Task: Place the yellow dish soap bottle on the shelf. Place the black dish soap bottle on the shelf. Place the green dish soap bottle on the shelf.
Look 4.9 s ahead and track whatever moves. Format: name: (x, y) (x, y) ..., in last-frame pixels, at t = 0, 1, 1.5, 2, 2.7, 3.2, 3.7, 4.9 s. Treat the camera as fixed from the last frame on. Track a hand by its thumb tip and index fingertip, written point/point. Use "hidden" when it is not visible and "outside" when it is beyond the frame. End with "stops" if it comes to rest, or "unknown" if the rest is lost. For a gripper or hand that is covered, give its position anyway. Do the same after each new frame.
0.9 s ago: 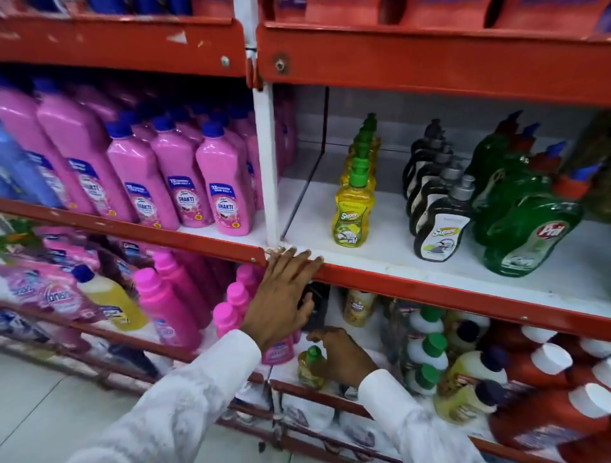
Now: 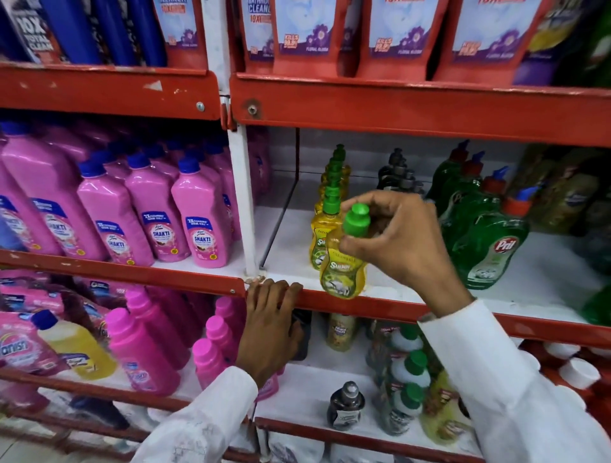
yellow dish soap bottle with green cap: (344, 262) (325, 257) stops
black dish soap bottle with grey cap: (346, 408) (346, 408) (348, 405) (409, 359) (419, 270) stops
green Pril dish soap bottle: (600, 308) (600, 308) (600, 308) (600, 308) (600, 308) (600, 308) outside (513, 268)
left hand: (295, 327)/(297, 289) (318, 332)/(315, 294) (354, 330)/(365, 292) (357, 328)/(368, 294) (366, 332)/(369, 298) (445, 350)/(447, 309) (443, 350)/(450, 309) (402, 319)/(404, 308)
right hand: (340, 245)/(341, 212) (358, 273)/(357, 247) (351, 408)/(342, 386) (420, 369)/(414, 331) (415, 250)/(420, 222) (547, 288)/(579, 271) outside (458, 283)/(475, 276)

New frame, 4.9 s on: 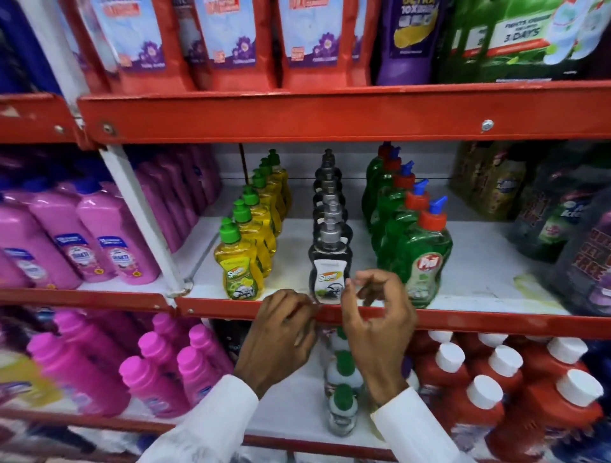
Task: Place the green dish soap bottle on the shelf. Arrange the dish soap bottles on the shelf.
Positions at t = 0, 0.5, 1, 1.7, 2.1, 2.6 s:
left hand: (312, 323)/(315, 311) (222, 295)/(214, 273) (230, 289)/(230, 267) (228, 290)/(231, 284) (314, 295)/(312, 269) (316, 291)/(317, 272)
right hand: (350, 283)/(360, 276) (255, 291)/(258, 264) (253, 289)/(257, 270) (320, 297)/(311, 292) (341, 295)/(351, 268) (342, 293)/(350, 270)

